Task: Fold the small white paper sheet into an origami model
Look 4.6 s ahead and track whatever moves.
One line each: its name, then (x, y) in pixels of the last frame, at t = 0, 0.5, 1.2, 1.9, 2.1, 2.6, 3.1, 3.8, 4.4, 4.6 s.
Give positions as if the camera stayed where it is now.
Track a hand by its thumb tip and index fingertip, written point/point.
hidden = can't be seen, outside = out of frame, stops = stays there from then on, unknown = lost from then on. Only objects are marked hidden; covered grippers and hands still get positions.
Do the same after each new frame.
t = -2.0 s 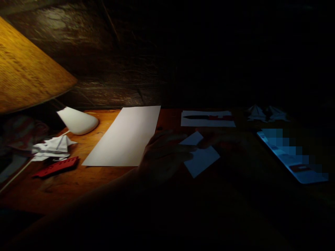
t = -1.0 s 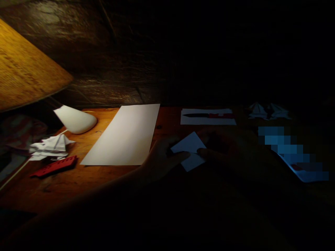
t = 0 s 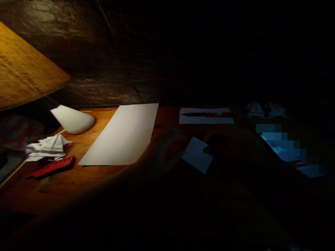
small folded white paper: (197, 155) (203, 160) (201, 157) (202, 159) (200, 162) (201, 163) (202, 165) (204, 167) stops
left hand: (185, 153)/(187, 144) (189, 187)/(204, 159) (188, 174)/(188, 170) (188, 179)/(198, 165) (188, 177)/(198, 165) (188, 177)/(200, 164) (189, 176)/(204, 166) (189, 176)/(202, 170) (188, 176)/(205, 167) (189, 176)/(205, 167)
right hand: (204, 151)/(203, 145) (206, 152)/(206, 150) (210, 153)/(210, 155) (216, 152)/(203, 148) (214, 156)/(206, 153) (212, 160)/(205, 157) (206, 157)/(205, 160) (203, 147)/(203, 153) (207, 158)/(203, 156) (206, 157)/(205, 156)

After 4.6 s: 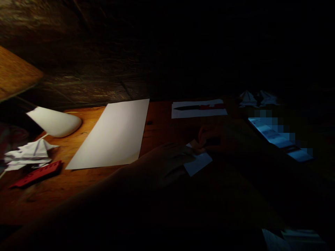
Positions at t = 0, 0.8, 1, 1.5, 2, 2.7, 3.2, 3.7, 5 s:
small folded white paper: (198, 160) (200, 162) (202, 163) (203, 164) stops
left hand: (183, 170)/(199, 160) (183, 171)/(198, 165) (183, 173)/(199, 167) stops
right hand: (200, 150)/(199, 150) (198, 145)/(200, 148) (197, 146)/(201, 147) (197, 146)/(202, 146) (197, 145)/(204, 146) (197, 145)/(204, 146) (196, 145)/(204, 146) (195, 145)/(204, 146) (194, 140)/(200, 139)

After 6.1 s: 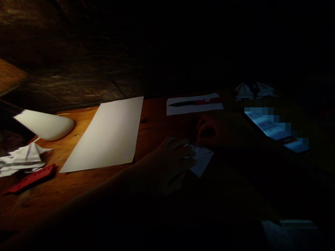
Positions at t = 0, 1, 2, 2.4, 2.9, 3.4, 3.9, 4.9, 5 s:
right hand: (196, 141)/(199, 141) (197, 142)/(203, 139) (195, 143)/(202, 137) (194, 143)/(200, 136) (194, 144)/(197, 133) (193, 144)/(194, 134) stops

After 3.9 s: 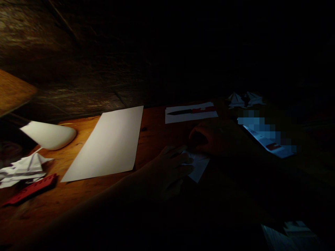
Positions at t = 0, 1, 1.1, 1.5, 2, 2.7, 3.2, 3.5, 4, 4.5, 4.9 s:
small folded white paper: (198, 165) (197, 167) (197, 166) (197, 167) (197, 166) (197, 166) (197, 166) (197, 166) (196, 167) (197, 167) (190, 164)
left hand: (181, 179)/(194, 172) (180, 179)/(194, 170) (180, 180)/(194, 170) (180, 179)/(194, 170) (180, 179)/(193, 171) (179, 179)/(193, 171) (180, 179)/(193, 171) (181, 178)/(193, 171) (180, 178)/(193, 170) (184, 184)/(197, 170) (180, 171)/(192, 158)
right hand: (194, 147)/(191, 139) (191, 147)/(191, 139) (190, 148)/(191, 139) (190, 151)/(190, 139) (193, 145)/(190, 138) (190, 144)/(191, 138) (193, 147)/(190, 138) (193, 147)/(190, 138) (193, 147)/(191, 139) (191, 148)/(191, 139) (190, 152)/(185, 152)

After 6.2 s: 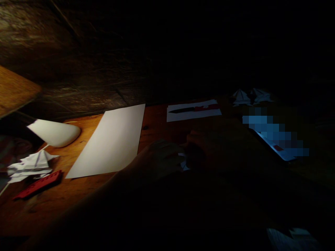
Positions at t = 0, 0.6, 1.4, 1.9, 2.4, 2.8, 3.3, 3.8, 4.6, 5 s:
left hand: (181, 167)/(185, 160) (186, 171)/(187, 159) (178, 156)/(183, 155) (179, 154)/(181, 158) (179, 147)/(177, 149) (178, 147)/(177, 148) (178, 147)/(177, 148) (174, 143)/(174, 142) (170, 162)/(180, 161) (170, 162)/(182, 160)
right hand: (190, 162)/(189, 152) (189, 162)/(190, 152) (190, 151)/(191, 153) (186, 158)/(189, 155) (186, 157)/(190, 156) (189, 156)/(190, 156) (189, 156)/(189, 155) (186, 157)/(184, 150) stops

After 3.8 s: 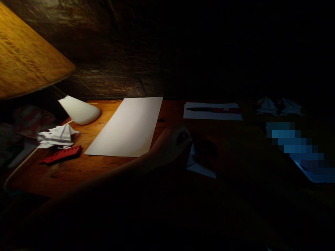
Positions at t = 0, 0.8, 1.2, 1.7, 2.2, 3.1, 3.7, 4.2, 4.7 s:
left hand: (188, 140)/(189, 139) (183, 157)/(193, 158) (182, 157)/(195, 157) (182, 158)/(194, 158) (183, 158)/(194, 157) (182, 159)/(195, 156) (185, 159)/(194, 159) (193, 151)/(195, 154) (194, 151)/(194, 153)
right hand: (199, 156)/(198, 149) (199, 156)/(200, 152) (199, 155)/(199, 152) (201, 154)/(198, 153) (200, 153)/(199, 153) (199, 152)/(200, 150) (200, 153)/(203, 155) stops

